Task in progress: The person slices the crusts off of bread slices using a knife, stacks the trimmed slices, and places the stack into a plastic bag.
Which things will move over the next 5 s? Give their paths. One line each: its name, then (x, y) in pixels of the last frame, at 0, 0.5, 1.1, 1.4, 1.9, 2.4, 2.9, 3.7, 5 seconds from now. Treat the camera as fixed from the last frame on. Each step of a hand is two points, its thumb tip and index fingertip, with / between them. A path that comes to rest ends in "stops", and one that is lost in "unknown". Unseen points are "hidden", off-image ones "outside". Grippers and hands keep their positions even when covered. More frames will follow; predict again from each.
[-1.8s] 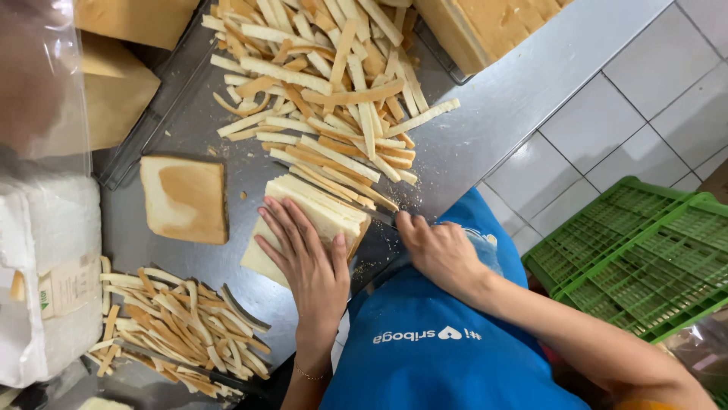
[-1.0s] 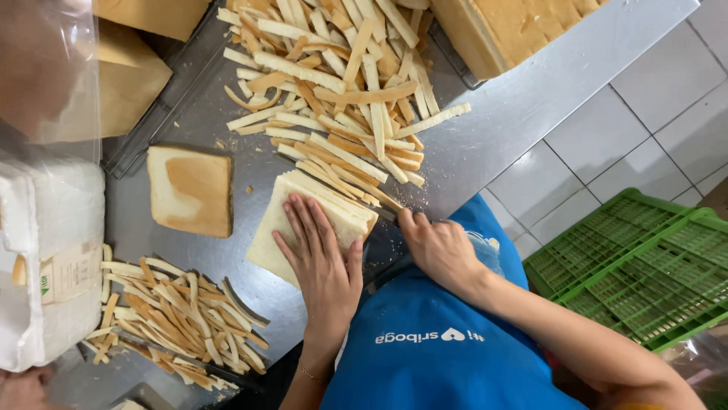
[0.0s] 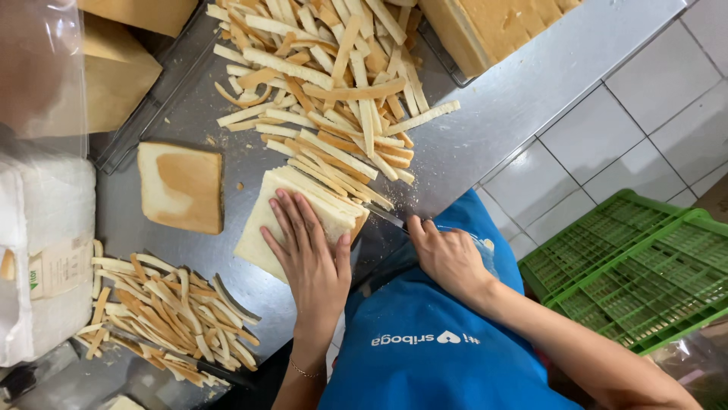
black-handled bread knife: (381, 213) (364, 200) (392, 223) (405, 227) (410, 230) (435, 237) (365, 174) (337, 183) (369, 259)
stack of white bread slices: (300, 224) (299, 226) (299, 234) (299, 234) (299, 234) (299, 234) (299, 234) (297, 227) (282, 252)
pile of bread crust strips: (330, 100) (330, 100) (330, 100) (330, 100) (330, 100) (330, 100) (325, 92) (314, 96) (314, 96)
left hand: (349, 237)/(302, 199) (353, 238)/(306, 200) (386, 283)/(388, 241) (364, 264)/(359, 229) (361, 264)/(359, 226) (368, 263)/(355, 224) (373, 320)/(402, 294) (243, 207)/(271, 199) (312, 252)/(266, 224)
right hand: (423, 242)/(420, 240) (405, 226)/(400, 225) (427, 247)/(424, 243) (452, 257)/(450, 253) (462, 263)/(454, 250) (475, 267)/(485, 265) (407, 182)/(404, 185) (361, 261)/(371, 258) (394, 294)/(405, 278)

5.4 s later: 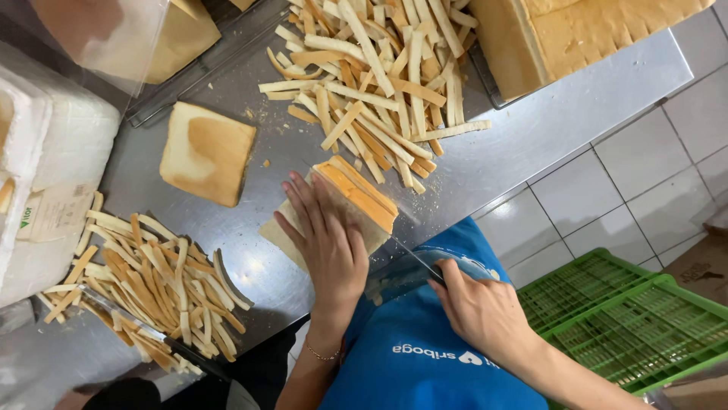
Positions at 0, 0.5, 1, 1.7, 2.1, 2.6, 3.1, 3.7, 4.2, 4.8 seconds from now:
black-handled bread knife: (407, 251) (418, 211) (403, 243) (379, 231) (387, 234) (395, 237) (376, 220) (396, 233) (402, 237) (383, 232)
stack of white bread slices: (326, 219) (342, 226) (328, 224) (315, 236) (318, 234) (321, 230) (321, 223) (328, 225) (329, 219) (332, 219)
left hand: (347, 226)/(315, 182) (363, 221)/(362, 210) (349, 229)/(316, 189) (352, 226)/(315, 190) (356, 227)/(319, 191) (359, 223)/(324, 185) (358, 222)/(328, 184) (364, 221)/(329, 183) (363, 218)/(331, 181) (357, 217)/(323, 181)
right hand: (432, 291)/(445, 282) (442, 268)/(446, 265) (421, 285)/(434, 273) (410, 280)/(430, 276) (413, 284)/(435, 280) (425, 292)/(447, 292) (413, 262)/(417, 260) (427, 286)/(449, 287) (429, 284)/(450, 284) (421, 290)/(442, 288)

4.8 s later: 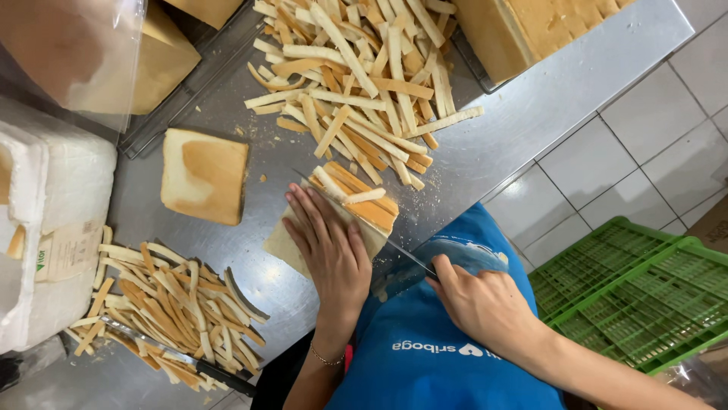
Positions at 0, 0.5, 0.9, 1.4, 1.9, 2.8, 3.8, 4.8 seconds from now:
black-handled bread knife: (381, 236) (351, 211) (353, 211) (339, 201) (349, 208) (375, 224) (376, 222) (383, 222)
right hand: (426, 291)/(447, 286) (400, 265)/(421, 269) (417, 266)/(413, 245) (406, 247)/(400, 230) (424, 249)/(423, 263) (438, 274)/(430, 255) (437, 261)/(440, 275) (449, 258)/(444, 268)

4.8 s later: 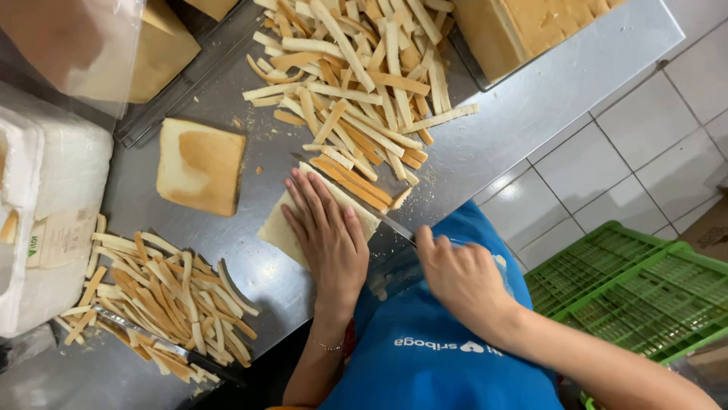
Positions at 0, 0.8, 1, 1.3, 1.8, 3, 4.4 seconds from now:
black-handled bread knife: (378, 215) (386, 219) (349, 193) (356, 198) (349, 191) (367, 203) (350, 184)
right hand: (442, 252)/(436, 262) (435, 261)/(436, 251) (405, 236)/(402, 227) (413, 243)/(407, 226) (408, 231)/(402, 222) (422, 247)/(416, 235) (406, 230)/(404, 223)

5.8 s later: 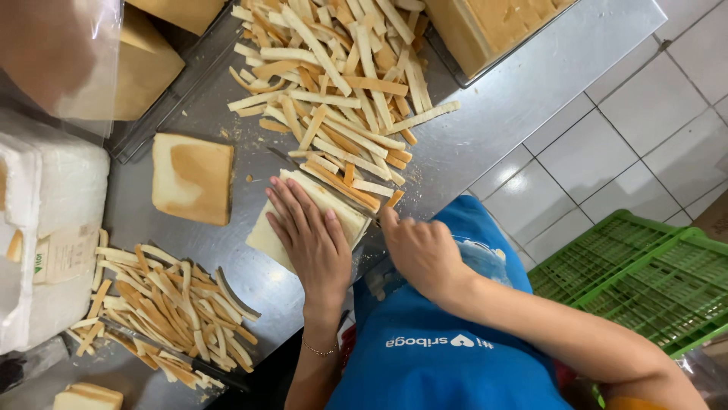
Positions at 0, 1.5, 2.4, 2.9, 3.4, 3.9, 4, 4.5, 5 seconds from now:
black-handled bread knife: (339, 195) (354, 204) (365, 212) (342, 195) (376, 212) (371, 207) (345, 191) (360, 199) (376, 209)
right hand: (402, 238)/(396, 232) (413, 240)/(410, 237) (422, 253)/(421, 253) (400, 228)/(397, 224) (433, 252)/(424, 239) (437, 252)/(430, 243) (402, 228)/(400, 225) (415, 233)/(409, 226) (439, 248)/(430, 241)

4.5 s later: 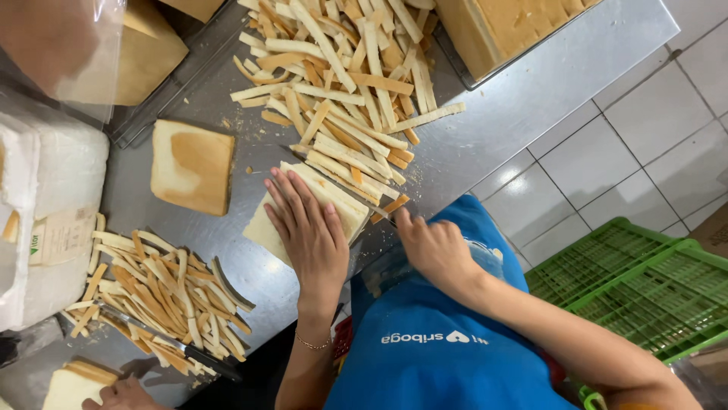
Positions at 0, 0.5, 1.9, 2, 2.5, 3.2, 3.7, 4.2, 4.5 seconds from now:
black-handled bread knife: (358, 198) (373, 209) (344, 185) (371, 202) (372, 203) (378, 207) (362, 196) (353, 188) (378, 210)
left hand: (330, 210)/(294, 178) (333, 211)/(296, 178) (335, 213)/(299, 179) (337, 213)/(299, 180) (338, 212)/(302, 180) (339, 214)/(302, 183) (339, 214)/(302, 183) (350, 275)/(362, 234) (384, 271)/(375, 228)
right hand: (411, 236)/(406, 228) (434, 252)/(426, 244) (404, 222)/(399, 219) (431, 245)/(425, 239) (422, 241)/(419, 240) (432, 245)/(428, 241) (408, 229)/(408, 220) (402, 223)/(396, 207) (418, 240)/(421, 237)

